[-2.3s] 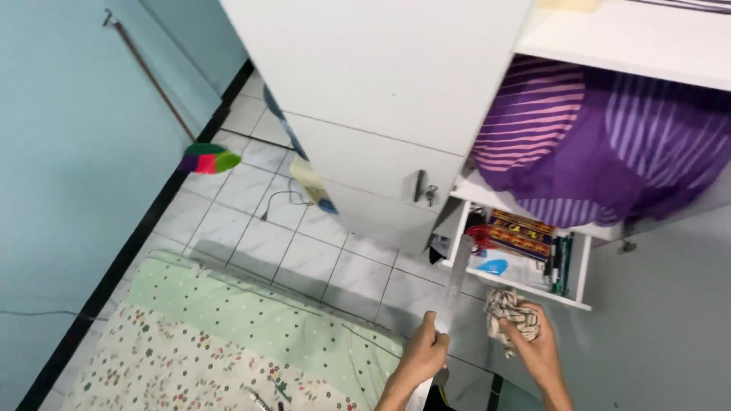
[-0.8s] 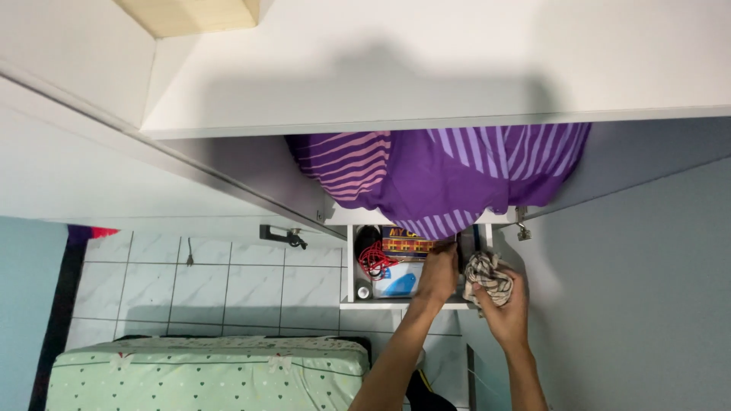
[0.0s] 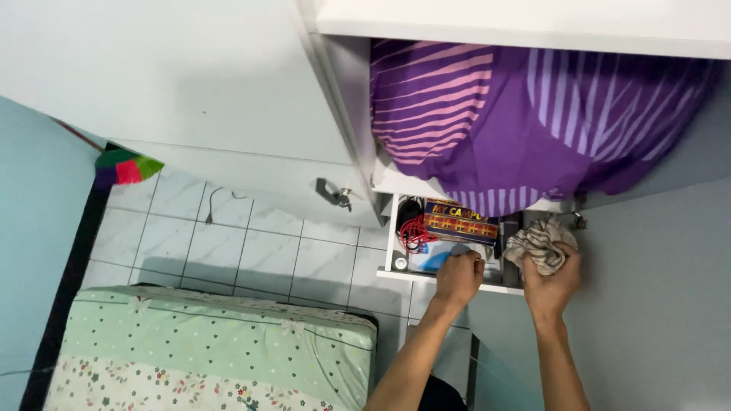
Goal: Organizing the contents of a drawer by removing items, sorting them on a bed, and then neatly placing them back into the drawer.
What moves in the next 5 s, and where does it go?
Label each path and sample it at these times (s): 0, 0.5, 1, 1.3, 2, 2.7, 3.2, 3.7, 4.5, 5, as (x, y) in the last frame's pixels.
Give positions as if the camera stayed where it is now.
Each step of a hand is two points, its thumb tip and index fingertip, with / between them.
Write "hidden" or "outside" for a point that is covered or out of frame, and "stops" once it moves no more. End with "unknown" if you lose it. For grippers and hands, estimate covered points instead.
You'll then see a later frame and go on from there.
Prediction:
striped cloth: (539, 245) (542, 258) (372, 320) (296, 404) (286, 397) outside outside outside outside (382, 340)
dark blue pen: outside outside outside outside outside outside outside outside outside (354, 398)
left hand: (482, 263)/(480, 260) (501, 272)/(495, 264) (331, 354)/(335, 351) outside outside outside outside outside outside outside
right hand: (528, 256)/(557, 246) (527, 269)/(557, 258) (376, 329)/(375, 313) outside/(292, 399) (266, 400)/(275, 380) outside outside outside outside (386, 333)/(385, 321)

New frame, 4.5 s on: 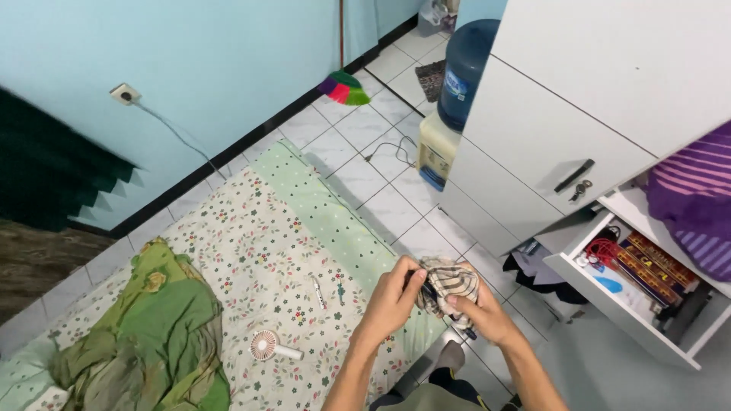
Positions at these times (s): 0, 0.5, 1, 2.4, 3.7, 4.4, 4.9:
striped cloth: (448, 287) (569, 290) (711, 343) (669, 312) (356, 291) (336, 305) (328, 325)
dark blue pen: (432, 293) (567, 294) (681, 309) hidden hidden hidden hidden
white marker: (319, 293) (319, 293) hidden hidden (324, 288) (315, 312) (278, 358)
small teal pen: (340, 293) (340, 293) (340, 293) (340, 293) (340, 293) (324, 304) hidden
left hand: (422, 272)/(418, 283) (541, 308)/(528, 310) (639, 319)/(629, 316) (628, 279)/(625, 283) (334, 299)/(329, 302) (321, 312)/(320, 307) (297, 344)/(291, 362)
right hand: (446, 299)/(444, 271) (580, 286)/(578, 281) (706, 338)/(728, 351) (654, 311)/(683, 304) (350, 294)/(359, 289) (326, 306)/(331, 305) (322, 320)/(320, 316)

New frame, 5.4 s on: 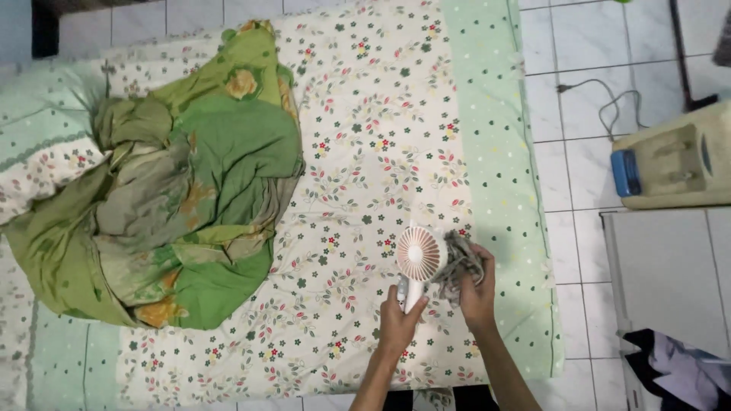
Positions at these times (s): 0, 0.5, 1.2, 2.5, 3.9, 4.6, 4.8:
striped cloth: (459, 263) (650, 410) outside outside outside outside outside
white marker: (402, 292) (592, 347) outside outside outside outside outside
white and pink handheld fan: (418, 260) (610, 294) outside outside outside outside outside
left hand: (427, 298)/(412, 290) (611, 365)/(589, 339) outside outside outside outside outside
right hand: (461, 266)/(468, 247) outside/(635, 394) outside outside outside outside outside

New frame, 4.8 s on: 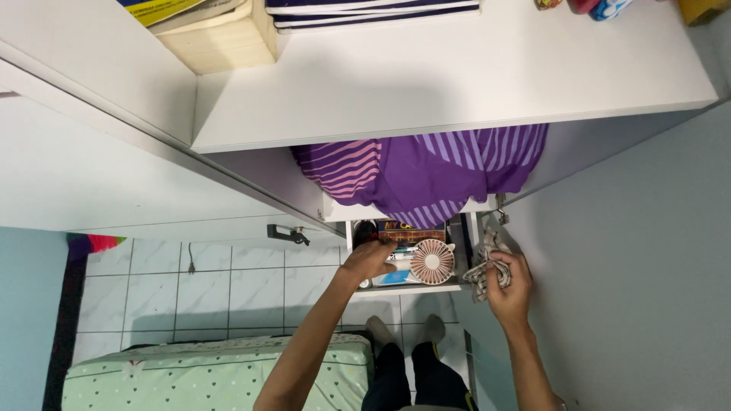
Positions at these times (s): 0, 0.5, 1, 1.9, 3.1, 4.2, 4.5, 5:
striped cloth: (489, 264) (488, 258) (483, 270) (456, 305) (384, 301) (351, 212) (350, 202) (351, 205)
white marker: (399, 256) (449, 231) (453, 234) (462, 240) stops
small teal pen: (433, 244) (454, 235) hidden hidden hidden hidden hidden hidden
left hand: (398, 270)/(396, 252) (453, 242)/(448, 237) (460, 242)/(459, 249) (382, 285)/(378, 281) (375, 305)/(375, 303) (349, 216)/(349, 209) (364, 209)/(359, 194) (370, 236)/(365, 217)
right hand: (491, 262)/(490, 256) (490, 258)/(490, 251) (484, 270)/(484, 260) (457, 286)/(460, 280) (395, 301)/(399, 283) (377, 239)/(373, 218) (383, 242)/(375, 211) (391, 252)/(387, 225)

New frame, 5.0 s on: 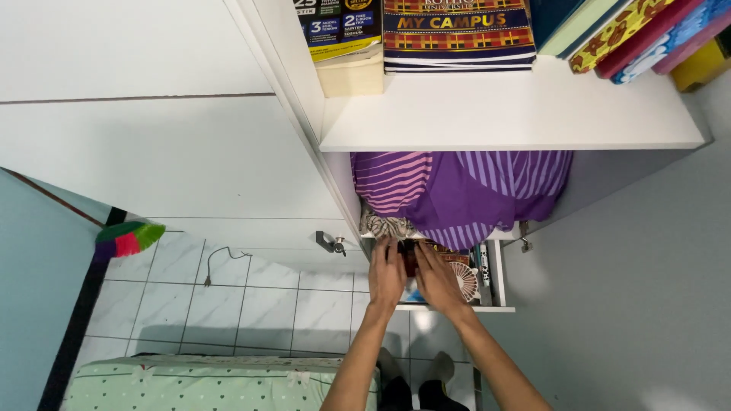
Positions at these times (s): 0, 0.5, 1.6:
left hand: (399, 254)/(395, 237) (425, 276)/(419, 260) (410, 308)/(405, 291)
right hand: (416, 272)/(414, 247) (432, 273)/(438, 250) (460, 311)/(462, 286)

